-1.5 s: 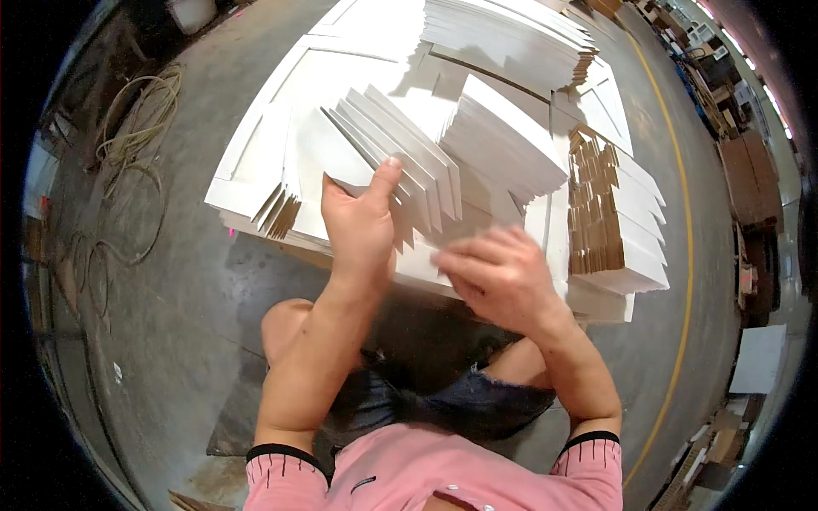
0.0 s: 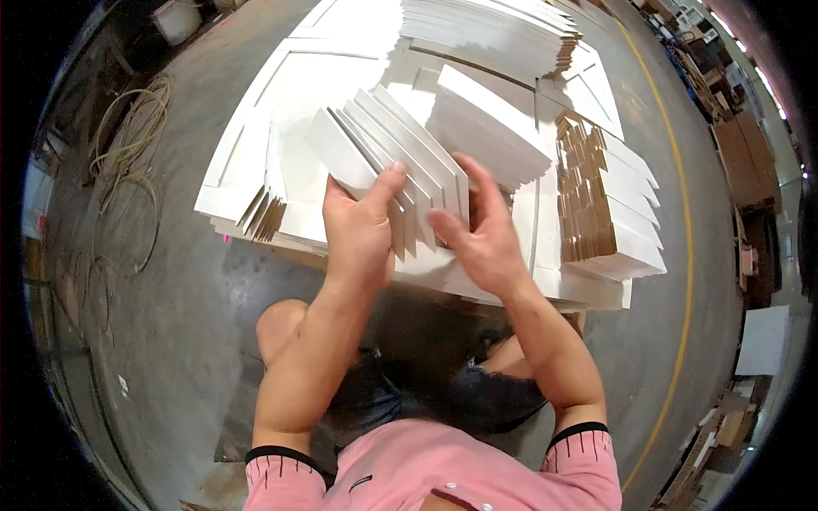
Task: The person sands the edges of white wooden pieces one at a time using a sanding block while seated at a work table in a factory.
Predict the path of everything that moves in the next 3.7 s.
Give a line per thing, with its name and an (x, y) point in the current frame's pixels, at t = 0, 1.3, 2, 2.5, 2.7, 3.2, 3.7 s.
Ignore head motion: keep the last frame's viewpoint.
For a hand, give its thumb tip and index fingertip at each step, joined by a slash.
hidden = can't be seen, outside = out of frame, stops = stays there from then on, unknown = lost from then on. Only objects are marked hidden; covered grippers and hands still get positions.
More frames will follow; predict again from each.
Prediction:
bunch of white wooden slats: (396, 160) (412, 185) (372, 199) (394, 206) (401, 189) (307, 171) (307, 166)
left hand: (399, 165)/(373, 139) (410, 178)/(403, 161) (328, 158)/(288, 123) (363, 190)/(350, 168) (334, 174)/(332, 141) (257, 145)/(254, 137) (261, 150)/(266, 132)
right hand: (435, 211)/(458, 166) (439, 205)/(441, 166) (405, 245)/(412, 190) (415, 247)/(409, 204) (403, 218)/(407, 179) (296, 150)/(316, 146) (305, 155)/(321, 138)

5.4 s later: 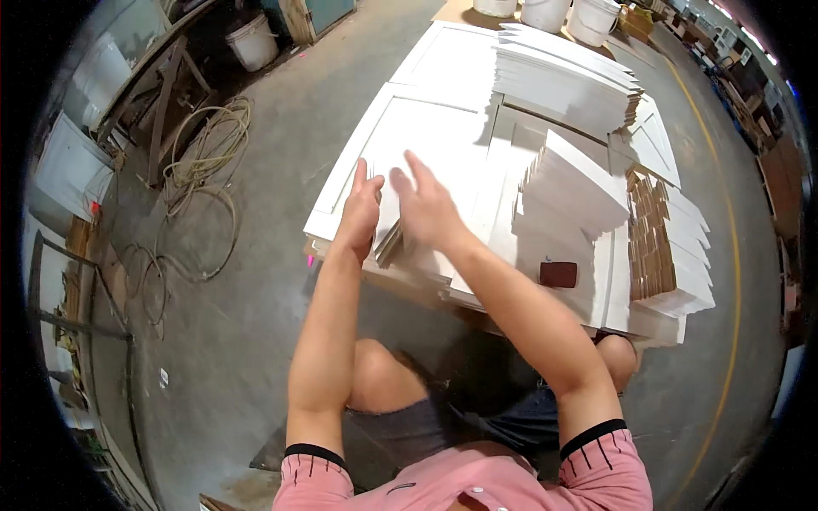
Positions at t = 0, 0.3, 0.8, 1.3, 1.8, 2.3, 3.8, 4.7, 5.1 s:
bunch of white wooden slats: hidden hidden hidden hidden (594, 171) (577, 165) (456, 223) (513, 214) (512, 212)
left hand: (382, 178)/(364, 167) (377, 174)/(364, 169) (394, 269)/(387, 210) (390, 255)/(376, 192) (528, 258)/(532, 234) (559, 233)/(556, 222) (478, 199)/(472, 197) (500, 216)/(488, 198) (502, 213)/(483, 194)
right hand: (396, 174)/(417, 154) (386, 165)/(403, 138) (374, 154)/(372, 149) (384, 134)/(388, 123) (636, 178)/(648, 149) (586, 207)/(591, 157) (526, 244)/(532, 225) (538, 217)/(526, 217) (531, 221)/(515, 213)

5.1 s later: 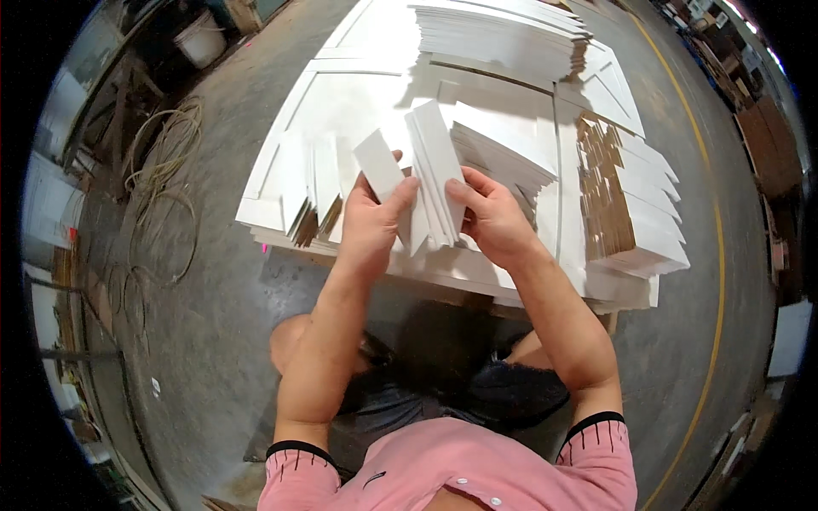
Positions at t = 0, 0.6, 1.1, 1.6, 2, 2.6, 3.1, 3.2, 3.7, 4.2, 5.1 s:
bunch of white wooden slats: (428, 172) (335, 176) hidden hidden hidden (322, 179) stops
few white mitered slats: (382, 170) (227, 192) (242, 193) (322, 174) (346, 159) (388, 168) (362, 160) (375, 160) (354, 162) (346, 166) (275, 193)
pair of white mitered slats: hidden hidden hidden (368, 134) (426, 127) (432, 148) (480, 123) (453, 139) (429, 195) hidden hidden
left hand: (412, 174)/(398, 156) (228, 157)/(228, 144) (234, 167)/(260, 145) (321, 147)/(339, 134) (352, 144)/(354, 136) (398, 144)/(389, 136) (360, 152)/(374, 142) (384, 153)/(389, 144) (347, 148)/(363, 136) (343, 155)/(355, 129) (261, 150)/(256, 145)
right hand: (452, 181)/(440, 174) (338, 165)/(348, 167) (343, 146)/(366, 128) (376, 185)/(374, 178) (438, 170)/(428, 168) (436, 192)/(426, 189) (491, 167)/(482, 151) (474, 183)/(463, 163) (459, 212)/(459, 203) (377, 191)/(374, 175) (347, 166)/(358, 148)

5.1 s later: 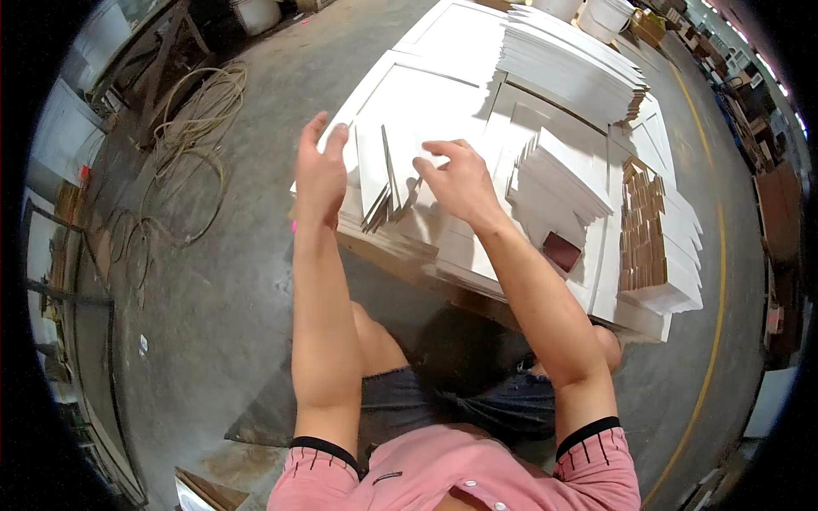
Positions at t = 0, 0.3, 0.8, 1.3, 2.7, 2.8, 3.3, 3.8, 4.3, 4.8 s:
pair of white mitered slats: hidden (499, 219) (499, 219) hidden (477, 168) (474, 164) (465, 161) (479, 187) (484, 203) (496, 205)
dark red sanding block: (560, 250) (560, 250) (560, 250) (560, 250) (560, 250) (566, 251) (569, 239) (577, 237) (571, 223) (542, 264)
left hand: (342, 126)/(329, 120) (380, 154)/(357, 133) (308, 126)/(295, 113) (539, 229)/(546, 202) (498, 153)/(495, 159) (494, 147)/(493, 151) (480, 147)/(490, 163) (491, 159)/(504, 164) (498, 166)/(518, 175) (508, 170)/(519, 177)
right hand: (422, 162)/(431, 147) (403, 173)/(414, 147) (451, 157)/(461, 135) (493, 218)/(486, 192) (566, 247)/(573, 232) (560, 249)/(573, 235) (553, 243)/(557, 231) (547, 226)/(561, 223) (543, 217)/(570, 210) (508, 277)/(530, 263)

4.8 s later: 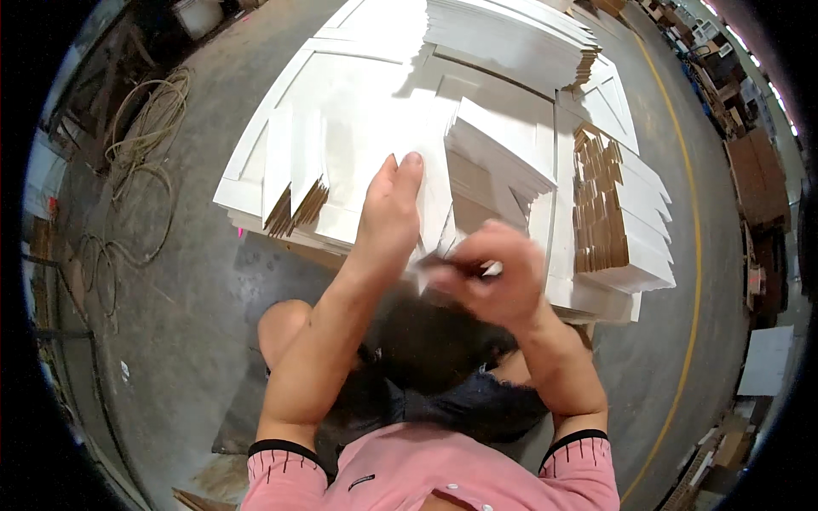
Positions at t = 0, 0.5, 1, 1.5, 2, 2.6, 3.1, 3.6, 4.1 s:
pair of white mitered slats: (422, 192) (408, 155) (382, 141) (394, 153) (419, 165) (424, 184) (415, 184) (410, 177) (391, 154)
dark red sanding block: (447, 266) (458, 243) (488, 224) (511, 219) (505, 197) (504, 200) (467, 216) (444, 249) (461, 219)
left hand: (415, 153)/(435, 159) (400, 137)/(418, 145) (377, 133)/(392, 138) (386, 129)/(403, 128) (419, 152)/(431, 150) (421, 151)/(438, 147) (407, 150)/(423, 144) (398, 145)/(414, 140) (389, 135)/(405, 133)
right hand: (422, 278)/(448, 259) (439, 250)/(465, 225) (467, 215)/(492, 201) (499, 206)/(522, 189) (488, 186)/(513, 175) (484, 187)/(514, 176) (451, 214)/(478, 197) (430, 242)/(460, 228) (463, 204)/(478, 186)

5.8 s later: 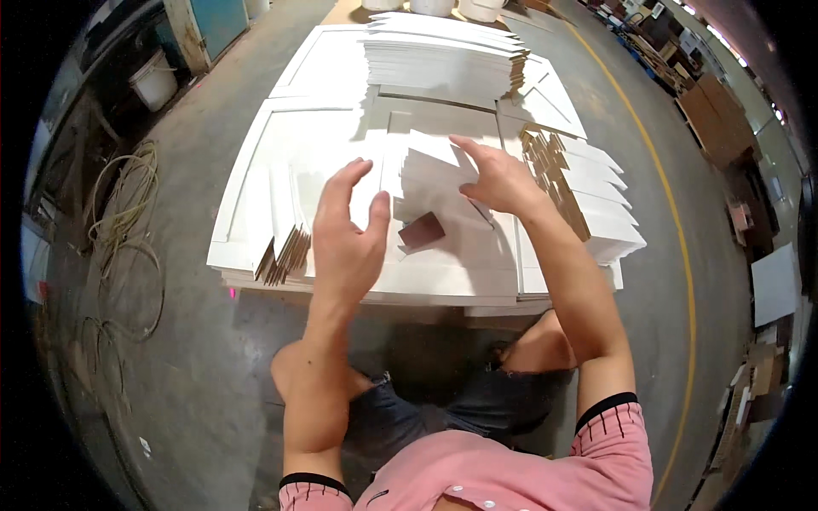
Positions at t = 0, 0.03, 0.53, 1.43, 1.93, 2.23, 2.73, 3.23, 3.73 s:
thick bunch of white wooden slats: (445, 156) (445, 155) (377, 183) (370, 204) (401, 207) (402, 202) (411, 198) stops
left hand: (378, 196)/(362, 164) (385, 196)/(370, 165) (378, 192)/(371, 171) (361, 195)/(376, 185) (390, 203)/(388, 183) (391, 203)/(386, 183) (389, 200)/(390, 189) (383, 198)/(386, 185) (383, 201)/(376, 182)
right hand: (467, 193)/(458, 144) (468, 192)/(459, 143) (397, 235)/(403, 167) (488, 173)/(494, 155) (433, 200)/(422, 194) (444, 191)/(432, 185) (440, 204)/(432, 185) (449, 194)/(441, 175) (452, 193)/(443, 176)

